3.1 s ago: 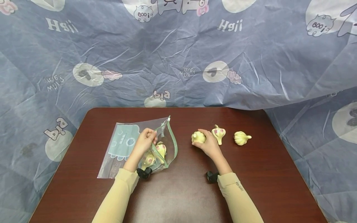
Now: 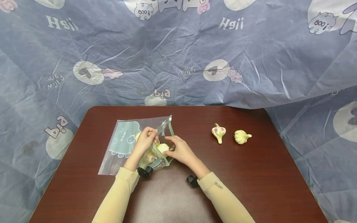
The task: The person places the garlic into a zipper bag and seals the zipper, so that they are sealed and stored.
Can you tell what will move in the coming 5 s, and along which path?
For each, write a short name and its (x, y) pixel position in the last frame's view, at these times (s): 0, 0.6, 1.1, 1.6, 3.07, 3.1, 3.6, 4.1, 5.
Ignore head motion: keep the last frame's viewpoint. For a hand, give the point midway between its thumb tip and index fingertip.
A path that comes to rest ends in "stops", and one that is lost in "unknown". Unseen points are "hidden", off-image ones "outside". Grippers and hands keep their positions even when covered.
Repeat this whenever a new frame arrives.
garlic bulb with purple marks: (219, 132) (219, 132) (219, 132) (219, 132) (216, 132) (215, 131) (207, 131) (190, 135) (170, 144)
right hand: (168, 146) (183, 137) (202, 130) (218, 126) (218, 130) (218, 130) (208, 130) (191, 136) (171, 144)

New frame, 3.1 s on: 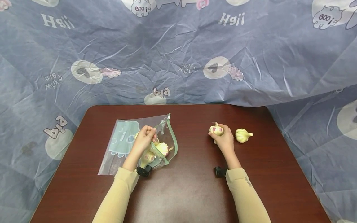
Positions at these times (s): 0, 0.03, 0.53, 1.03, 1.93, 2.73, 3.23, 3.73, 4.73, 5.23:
garlic bulb with purple marks: (216, 131) (216, 131) (207, 131) (190, 135) (170, 144) (164, 145) stops
right hand: (218, 129) (218, 129) (208, 129) (191, 135) (171, 144) (166, 143) (173, 143) (199, 141) (249, 142) (248, 136)

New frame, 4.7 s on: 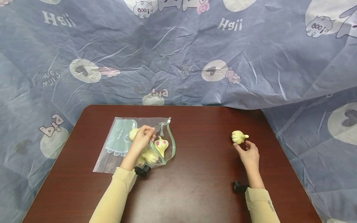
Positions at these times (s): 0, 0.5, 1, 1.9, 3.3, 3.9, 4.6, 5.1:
pale garlic bulb: (238, 137) (238, 137) (235, 137) (213, 134) (176, 147) (165, 146) (164, 146) (163, 145)
right hand: (245, 143) (244, 138) (241, 137) (217, 133) (179, 146) (169, 146) stops

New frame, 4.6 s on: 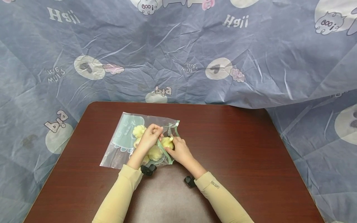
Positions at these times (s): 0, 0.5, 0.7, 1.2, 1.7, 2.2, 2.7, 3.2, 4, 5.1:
clear zipper bag with green seal: (143, 141) (143, 140) (142, 141) (143, 141) (143, 141) (143, 141) (144, 141) (144, 139) (144, 141) (152, 144)
left hand: (166, 130) (166, 130) (165, 129) (165, 129) (165, 129) (165, 129) (165, 128) (161, 123) (166, 123) (180, 141)
right hand: (172, 142) (172, 144) (175, 144) (186, 143) (184, 146) (183, 148) (183, 145) (180, 137) (176, 134) (186, 133)

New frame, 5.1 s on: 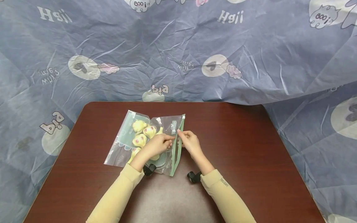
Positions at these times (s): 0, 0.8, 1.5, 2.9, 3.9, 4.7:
clear zipper bag with green seal: (148, 143) (148, 146) (150, 153) stops
left hand: (177, 140) (179, 124) (193, 125) (193, 128) (193, 126) (192, 124)
right hand: (183, 132) (182, 141) (184, 151) (193, 132) (191, 137) (183, 168)

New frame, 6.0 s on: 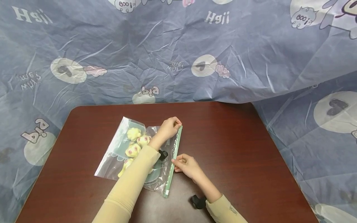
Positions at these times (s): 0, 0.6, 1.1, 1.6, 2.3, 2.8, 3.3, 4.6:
clear zipper bag with green seal: (142, 155) (142, 155) (143, 155) (145, 153) (151, 150) (157, 146) (158, 145) (160, 144)
left hand: (185, 125) (175, 124) (142, 127) (123, 134) (120, 146) (127, 144) (129, 143) (128, 140)
right hand: (177, 162) (177, 157) (178, 154) (181, 150) (188, 144) (194, 140) (195, 138) (199, 140)

